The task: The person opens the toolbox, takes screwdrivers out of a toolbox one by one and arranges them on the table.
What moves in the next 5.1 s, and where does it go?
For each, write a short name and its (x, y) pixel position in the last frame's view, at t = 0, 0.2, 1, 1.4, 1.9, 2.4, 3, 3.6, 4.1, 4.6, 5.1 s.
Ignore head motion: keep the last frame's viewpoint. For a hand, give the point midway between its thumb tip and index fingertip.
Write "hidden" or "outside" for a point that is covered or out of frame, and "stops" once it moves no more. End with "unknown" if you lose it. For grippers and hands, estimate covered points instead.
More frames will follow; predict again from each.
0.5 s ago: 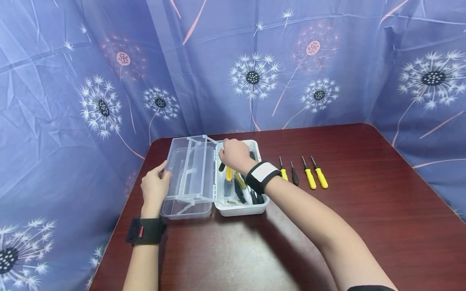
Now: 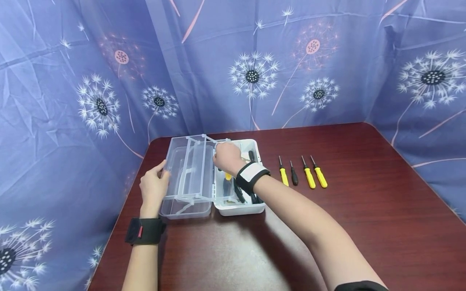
right hand: (221, 157) (220, 159) (217, 164) (216, 163) (219, 158) (226, 156) (239, 149) (252, 149) (267, 148) (282, 146) (298, 147)

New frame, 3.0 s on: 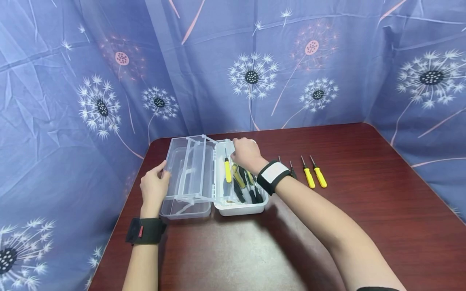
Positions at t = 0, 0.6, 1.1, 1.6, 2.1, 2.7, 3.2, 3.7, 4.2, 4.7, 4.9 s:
right hand: (239, 150) (252, 149) (266, 148) (282, 146) (297, 148) (314, 149) (326, 149) (330, 154) (332, 164) (332, 168) (332, 168)

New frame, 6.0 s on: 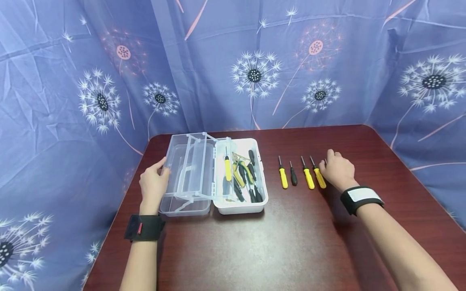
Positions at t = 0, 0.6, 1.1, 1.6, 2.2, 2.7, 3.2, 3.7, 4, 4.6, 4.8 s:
yellow-handled screwdriver: (227, 165) (227, 165) (227, 165) (227, 165) (227, 165) (227, 165) (228, 176) hidden hidden hidden hidden
right hand: (329, 160) (314, 148) (297, 144) (279, 142) (249, 147) (231, 154) (227, 162) (223, 166) stops

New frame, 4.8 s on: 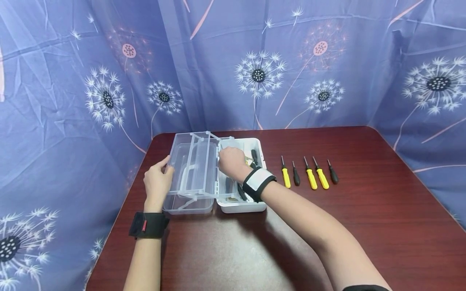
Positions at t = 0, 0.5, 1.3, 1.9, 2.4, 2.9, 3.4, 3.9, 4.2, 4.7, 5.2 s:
yellow-handled screwdriver: hidden (221, 155) (239, 155) (257, 154) (274, 152) (290, 155) (304, 156) (318, 156) (326, 156) (340, 156) (346, 158)
right hand: (226, 162) (226, 157) (244, 153) (261, 152) (277, 152) (293, 154) (308, 155) (321, 157) (330, 157) (342, 156) (349, 159)

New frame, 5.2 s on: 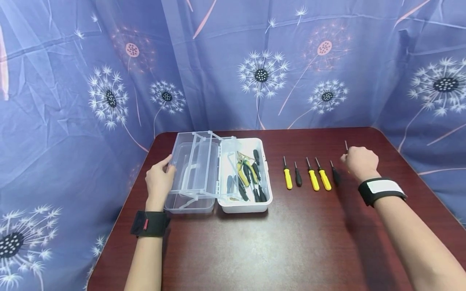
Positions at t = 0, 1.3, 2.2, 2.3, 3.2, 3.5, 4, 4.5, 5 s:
yellow-handled screwdriver: (349, 159) (347, 172) stops
right hand: (352, 161) (348, 172) (351, 168) (351, 167) (320, 155) (304, 155) (282, 161) (272, 164) (268, 167)

